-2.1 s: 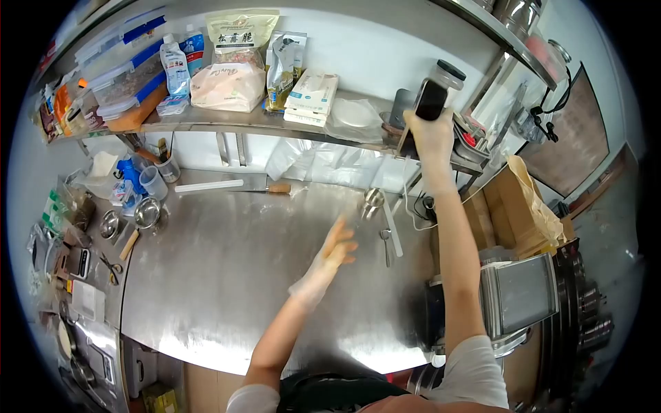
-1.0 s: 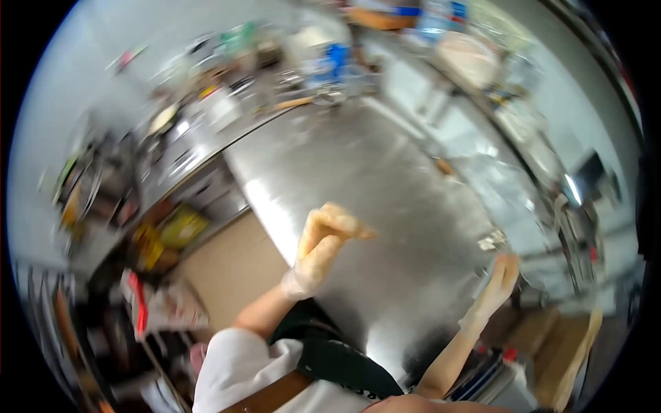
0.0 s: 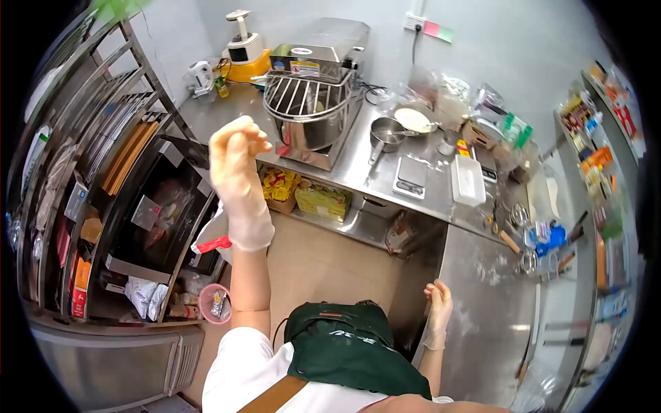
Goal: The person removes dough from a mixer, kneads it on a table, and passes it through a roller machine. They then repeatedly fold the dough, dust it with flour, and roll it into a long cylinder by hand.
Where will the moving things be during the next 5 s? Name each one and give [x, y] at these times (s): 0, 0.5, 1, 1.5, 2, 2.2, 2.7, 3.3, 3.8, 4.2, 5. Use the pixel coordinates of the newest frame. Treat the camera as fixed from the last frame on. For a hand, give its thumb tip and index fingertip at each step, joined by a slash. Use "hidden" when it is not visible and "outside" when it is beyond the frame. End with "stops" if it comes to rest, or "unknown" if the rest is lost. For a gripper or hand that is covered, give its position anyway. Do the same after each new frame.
wire mixer bowl guard: [308, 96] [309, 95] [303, 7] hidden hidden hidden hidden hidden hidden hidden hidden
large lump of yellow dough: hidden [312, 118] [312, 118] [312, 118] [315, 124] [312, 105] [309, 108] [456, 276] [474, 380] stops
left hand: [235, 137]/[245, 122] [306, 126]/[297, 110] [293, 12]/outside [305, 119]/[288, 119] [307, 122]/[305, 116] [302, 111]/[309, 101] [296, 95]/[299, 81] [364, 150]/[379, 144] [314, 134]/[320, 120] [267, 113]/[269, 102] [234, 127]/[235, 121]
right hand: [436, 288]/[436, 281] [404, 150]/[403, 149] [340, 33]/[342, 10] [377, 33]/[375, 35] [388, 36]/[389, 38] [391, 42]/[385, 42] [338, 79]/[316, 96] [475, 256]/[488, 263] [468, 322]/[489, 324] [322, 108]/[323, 100] [323, 128]/[330, 126]

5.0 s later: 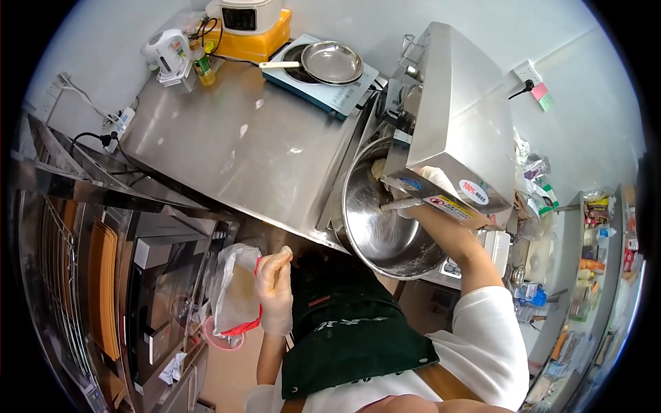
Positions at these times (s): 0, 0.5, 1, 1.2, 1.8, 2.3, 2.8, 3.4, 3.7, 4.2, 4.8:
large lump of yellow dough: [457, 396] [457, 396] [457, 396] [457, 396] [457, 396] [457, 396] [453, 391] [443, 411] [444, 411] [442, 408] [436, 410]
small scrap of yellow dough: [379, 168] [413, 225] [421, 239] [500, 313] outside outside hidden hidden hidden hidden hidden
left hand: [288, 264]/[289, 255] [290, 257]/[291, 249] [307, 261]/[313, 254] [328, 274]/[332, 269] [418, 378]/[421, 379] [455, 400]/[465, 394] [452, 390]/[460, 379] [442, 410]/[452, 405] outside/[449, 410] [443, 412]/[446, 410] [506, 319]/[500, 316]
right hand: [387, 197]/[392, 189] [412, 223]/[421, 209] [423, 249]/[424, 232] [500, 327]/[502, 301] outside/[395, 412] outside [462, 399]/[458, 397] outside outside/[447, 411] [444, 412]/[445, 411] [439, 403]/[447, 402]

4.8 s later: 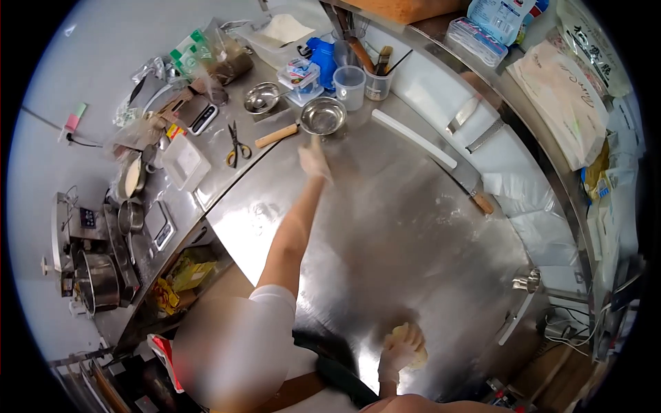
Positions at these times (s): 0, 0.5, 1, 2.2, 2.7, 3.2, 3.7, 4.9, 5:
small steel bowl: [322, 117] [305, 192] [245, 365] [152, 383] [168, 368] hidden hidden [169, 367] [174, 375]
left hand: [316, 138]/[314, 146] [287, 198]/[291, 201] [234, 363]/[236, 355] [165, 384]/[157, 382] [199, 396]/[201, 396] [271, 324]/[272, 321] [270, 322]/[275, 319] [243, 343]/[248, 340] [236, 336]/[242, 334]
right hand: [390, 336]/[408, 323] [392, 337]/[412, 327] [294, 372]/[299, 349] [149, 377]/[149, 374] [164, 358]/[163, 361] [194, 348]/[196, 349] [195, 346]/[195, 345] [169, 360]/[169, 359] [172, 364]/[171, 364]

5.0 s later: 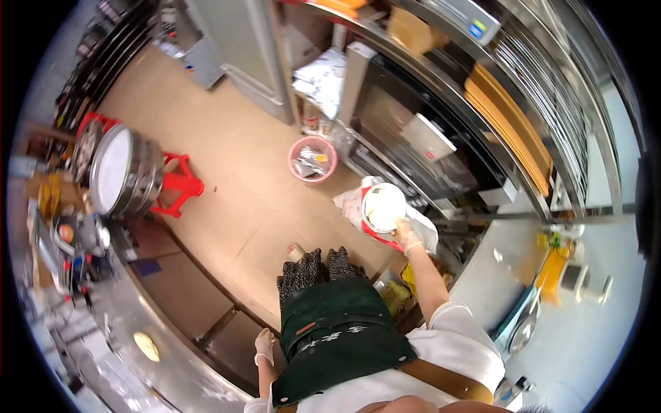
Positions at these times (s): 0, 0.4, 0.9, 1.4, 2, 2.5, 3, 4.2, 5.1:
large lump of yellow dough: [147, 346] [147, 346] [147, 346] [147, 346] [147, 346] [145, 362] [180, 386] [177, 390] [155, 359]
small steel bowl: [383, 208] [273, 212] [136, 329] [144, 373] [147, 380] stops
left hand: [269, 330]/[268, 326] [264, 356]/[266, 350] [203, 379]/[203, 380] [182, 373]/[183, 381] [182, 372]/[182, 382] [142, 364]/[147, 359] [173, 394]/[176, 386] [173, 401]/[175, 390] [151, 361]/[156, 369]
right hand: [387, 227]/[389, 224] [296, 215]/[292, 214] [140, 321]/[143, 319] [141, 367]/[143, 366] [136, 352]/[135, 351] [136, 371]/[136, 368] [141, 382]/[141, 382] [165, 364]/[162, 366] [152, 361]/[152, 361]

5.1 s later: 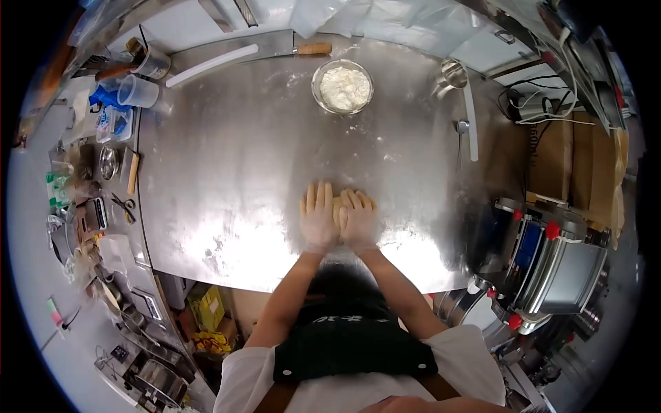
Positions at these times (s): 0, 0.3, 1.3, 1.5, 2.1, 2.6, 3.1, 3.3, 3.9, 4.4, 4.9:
large lump of yellow dough: [338, 212] [342, 217] [346, 232] [342, 232] [348, 233] [360, 254] [410, 271] stops
left hand: [341, 207]/[327, 184] [337, 208]/[329, 178] [358, 239]/[349, 205] [379, 241]/[372, 208] [345, 224]/[339, 196] [358, 255]/[360, 241] [528, 242]/[550, 218] [539, 225]/[552, 209] [541, 228]/[548, 212] [556, 230]/[547, 211] [566, 226]/[548, 218]
right hand: [340, 207]/[344, 191] [352, 207]/[353, 186] [323, 237]/[326, 217] [337, 234]/[341, 214] [367, 219]/[374, 201] [419, 290]/[418, 280] [538, 331]/[546, 332] [541, 324]/[548, 326] stops

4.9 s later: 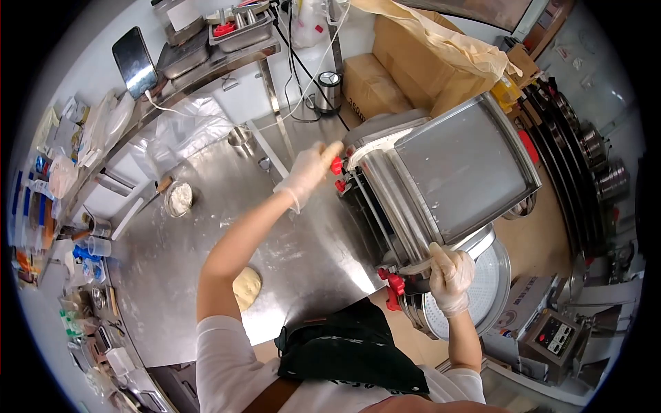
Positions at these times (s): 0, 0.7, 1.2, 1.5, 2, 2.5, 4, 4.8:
left hand: [341, 143]/[330, 159] [348, 169]/[333, 157] [348, 162]/[329, 150] [359, 229]/[346, 233] [405, 268]/[403, 294] [412, 293]/[396, 278] [411, 295]/[394, 272] [403, 276]/[399, 296]
right hand: [435, 256]/[436, 246] [436, 257]/[436, 246] [437, 254]/[436, 247] [438, 255]/[437, 246] [438, 256]/[439, 246] [439, 256]/[439, 247] [441, 255]/[439, 246] [472, 266]/[476, 258]

